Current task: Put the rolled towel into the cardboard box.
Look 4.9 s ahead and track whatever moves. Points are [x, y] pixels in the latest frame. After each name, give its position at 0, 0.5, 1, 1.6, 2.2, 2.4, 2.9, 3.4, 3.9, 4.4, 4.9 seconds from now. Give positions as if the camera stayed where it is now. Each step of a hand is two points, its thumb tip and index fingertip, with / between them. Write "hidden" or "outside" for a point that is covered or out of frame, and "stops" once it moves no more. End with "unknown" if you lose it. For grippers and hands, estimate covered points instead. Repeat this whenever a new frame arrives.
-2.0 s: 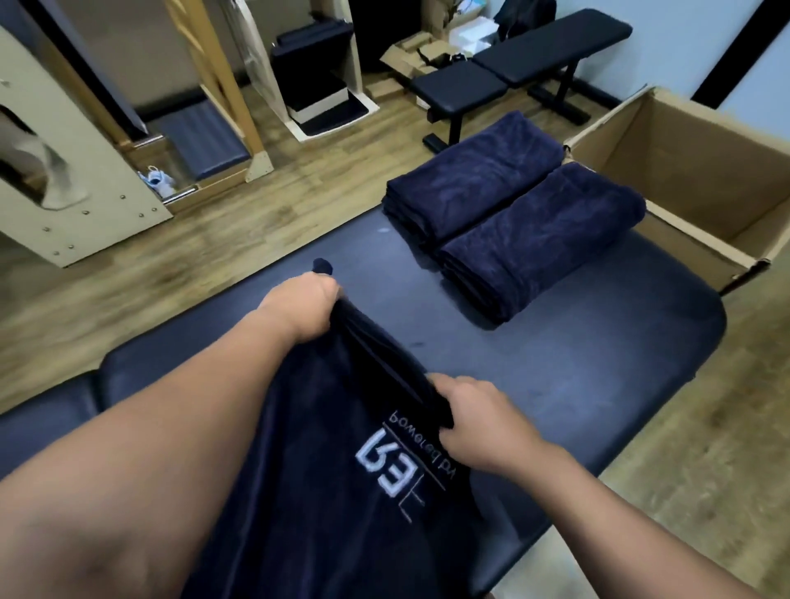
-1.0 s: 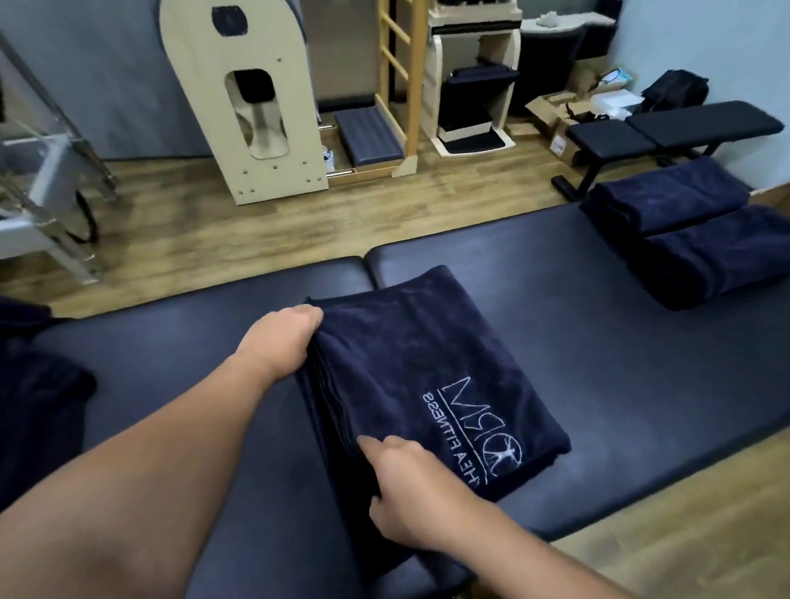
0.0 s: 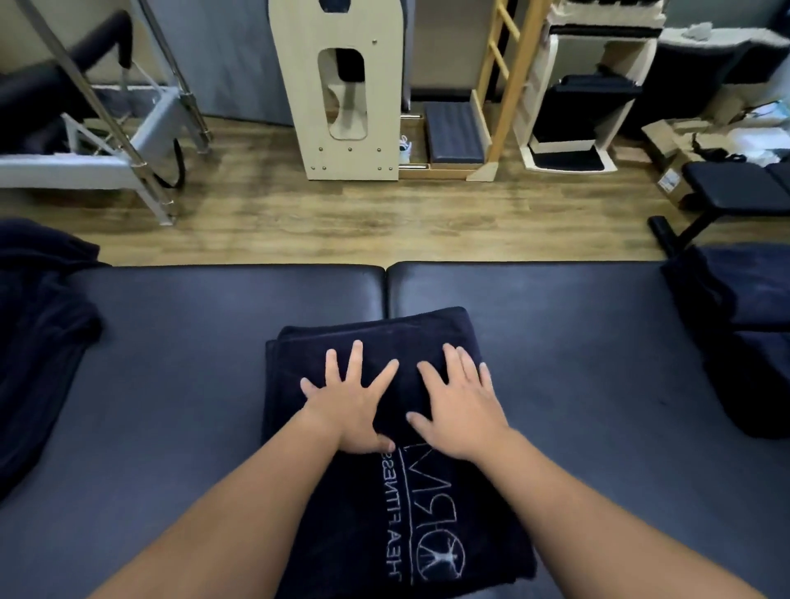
navy towel with white logo: [393, 451] [385, 450] [383, 422] [388, 419] [384, 404] [381, 393] [388, 377] [383, 381] [378, 377] [405, 395] [517, 459]
left hand: [395, 448]/[396, 359] [386, 447]/[369, 392] outside/[370, 532] outside/[294, 579] [275, 523]/[301, 502] [267, 427]/[281, 399] [352, 376]/[328, 337] [349, 364]/[323, 326] [319, 373]/[305, 342] [341, 402]/[329, 359] [486, 450]/[483, 404]
right hand: [410, 412]/[424, 358] [411, 423]/[413, 361] [504, 590]/[473, 529] outside/[493, 544] [512, 504]/[497, 466] [496, 420]/[487, 382] [452, 303]/[457, 320] [443, 305]/[454, 314] [429, 360]/[443, 333] [463, 411]/[475, 361] [644, 524]/[654, 469]

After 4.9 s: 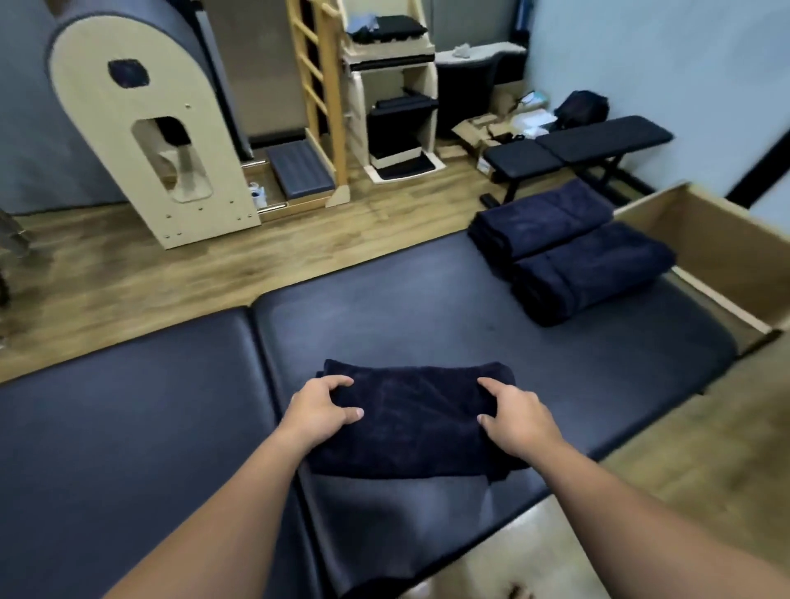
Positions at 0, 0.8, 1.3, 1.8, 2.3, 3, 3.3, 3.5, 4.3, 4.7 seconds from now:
navy towel with white logo: [417, 420] [601, 362] [595, 343] [584, 346] [590, 337] [565, 330] [565, 330] hidden hidden hidden
left hand: [361, 414]/[352, 381] [618, 353]/[595, 325] [622, 332]/[601, 309] [648, 329]/[594, 308] [643, 348]/[594, 351] outside outside outside outside outside
right hand: [481, 414]/[481, 375] [734, 328]/[718, 294] [705, 293]/[688, 265] [690, 304]/[676, 277] [679, 309]/[658, 296] [620, 553]/[609, 542] outside outside outside outside

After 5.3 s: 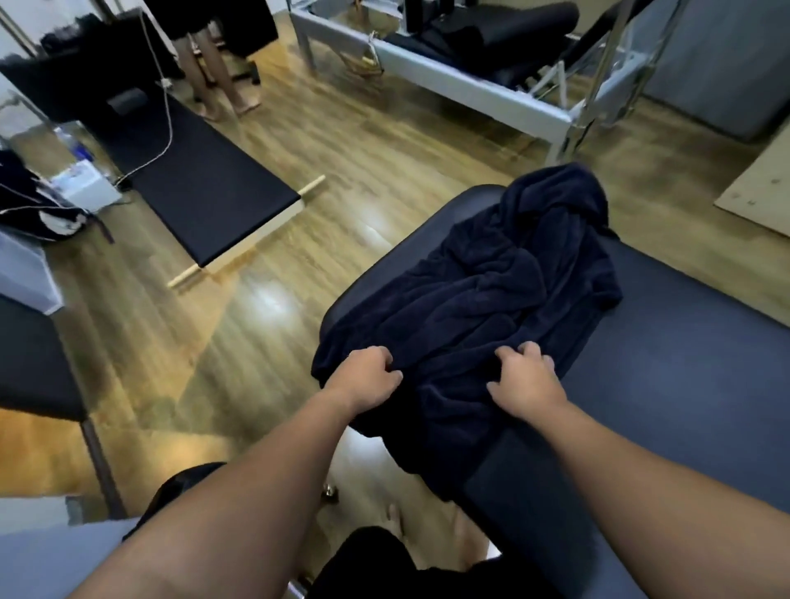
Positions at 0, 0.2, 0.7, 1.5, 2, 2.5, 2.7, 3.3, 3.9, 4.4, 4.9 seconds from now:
navy towel with white logo: [469, 315] [474, 314] [472, 321] [489, 332] [661, 433] outside outside outside outside outside outside
left hand: [397, 370]/[389, 373] [428, 359]/[420, 334] [450, 354]/[457, 292] [470, 349]/[487, 301] [639, 423]/[708, 403] outside outside [714, 583]/[752, 573] outside outside outside
right hand: [491, 382]/[498, 354] [495, 383]/[519, 344] [527, 332]/[538, 293] [549, 308]/[560, 289] outside outside outside outside outside outside outside

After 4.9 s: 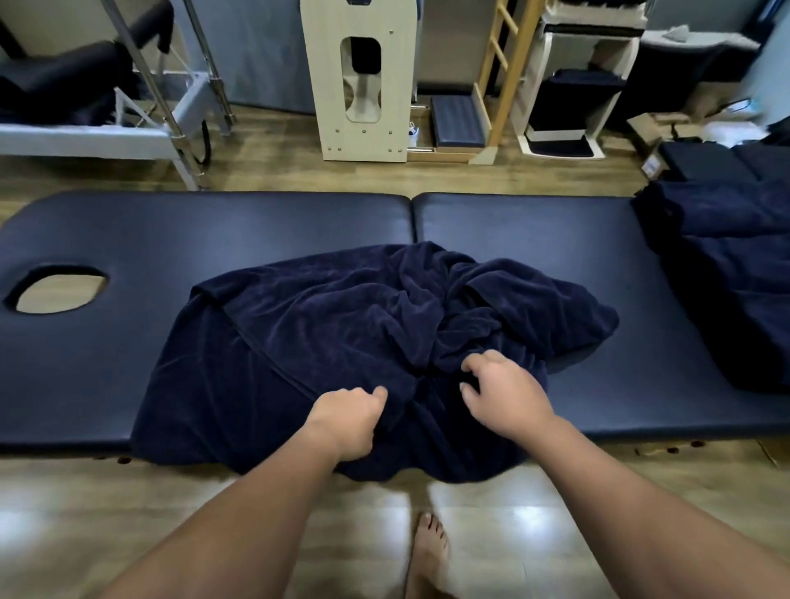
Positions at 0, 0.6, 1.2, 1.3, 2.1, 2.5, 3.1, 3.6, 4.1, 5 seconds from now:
navy towel with white logo: [377, 352] [387, 333] [299, 238] [304, 254] [369, 268] [370, 259] [378, 259] [390, 256] [396, 258] [437, 265]
left hand: [366, 420]/[374, 392] [275, 238]/[272, 232] [191, 124]/[159, 102] [233, 170]/[197, 118] [373, 282]/[360, 219] [373, 284]/[361, 219] [438, 285]/[438, 225] [437, 288]/[440, 225] [437, 287]/[441, 223] [471, 296]/[493, 261]
right hand: [460, 382]/[463, 366] [425, 306]/[420, 272] [337, 151]/[329, 131] [332, 180]/[328, 162] [467, 228]/[460, 220] [480, 150]/[480, 144] [505, 228]/[509, 212] [538, 175]/[537, 185] [528, 214]/[528, 204] [651, 323]/[645, 331]

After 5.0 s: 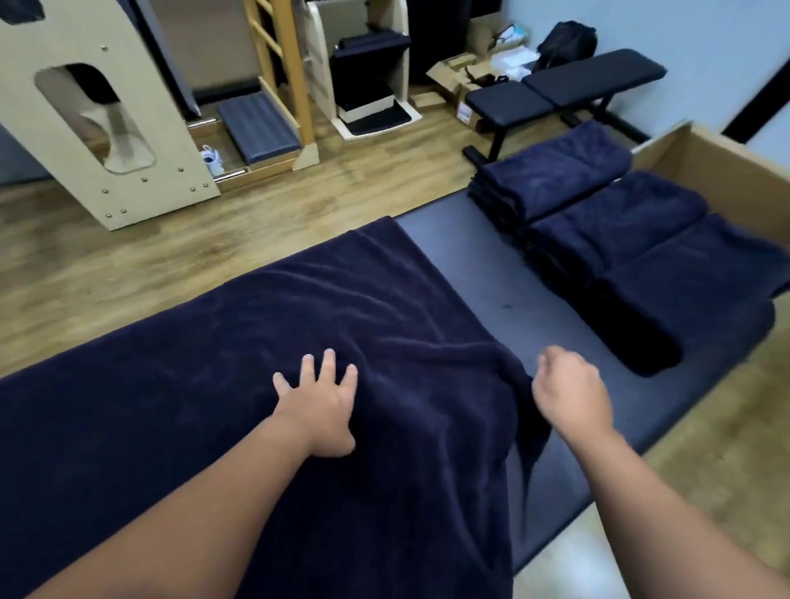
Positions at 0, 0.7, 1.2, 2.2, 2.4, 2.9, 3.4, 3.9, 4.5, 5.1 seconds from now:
navy towel with white logo: [278, 414] [290, 422] [334, 428] [352, 501] [363, 509] [330, 537] [306, 479] [318, 391] [317, 369] [325, 368]
left hand: [342, 434]/[350, 361] [425, 516]/[412, 419] [463, 575]/[479, 458] outside/[484, 540] outside/[482, 574] [518, 587]/[498, 555] [441, 466]/[400, 410] [397, 335]/[352, 284] [394, 339]/[351, 275] [401, 348]/[361, 277]
right hand: [551, 366]/[548, 374] [427, 440]/[443, 419] [609, 465]/[627, 451] [630, 499]/[624, 488] [660, 487]/[698, 519] [604, 514]/[593, 467] [502, 452]/[493, 401] [434, 362]/[442, 328] [399, 232]/[383, 227] [387, 256]/[378, 240]

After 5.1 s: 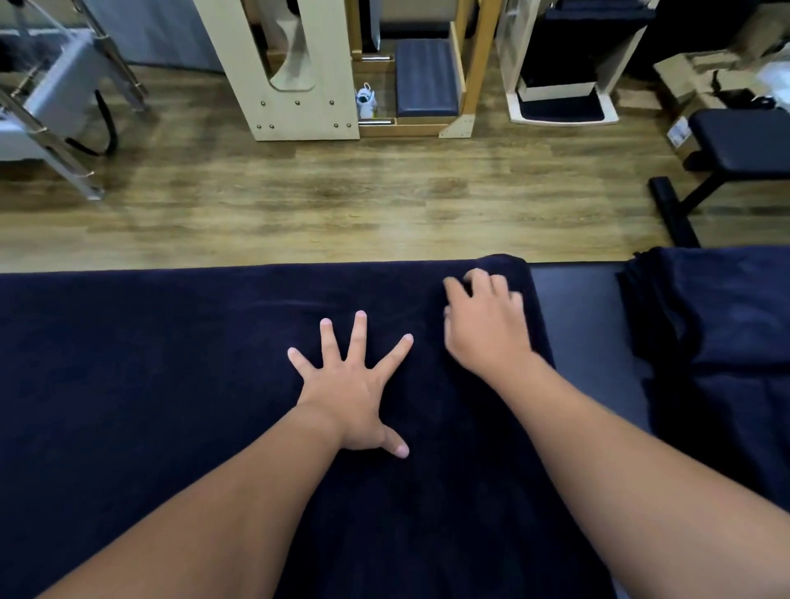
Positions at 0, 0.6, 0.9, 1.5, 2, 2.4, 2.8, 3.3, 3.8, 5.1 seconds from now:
navy towel with white logo: [309, 426] [292, 488] [201, 571] outside outside outside [111, 493] [182, 400] [182, 423] outside
left hand: [409, 449]/[407, 333] [411, 444]/[401, 369] outside/[413, 597] outside outside outside outside [77, 522]/[93, 475] [37, 554]/[78, 526] outside
right hand: [456, 316]/[456, 288] outside/[469, 522] outside/[517, 578] outside outside outside [332, 451]/[314, 420] [243, 529]/[256, 485] [322, 520]/[307, 476] outside

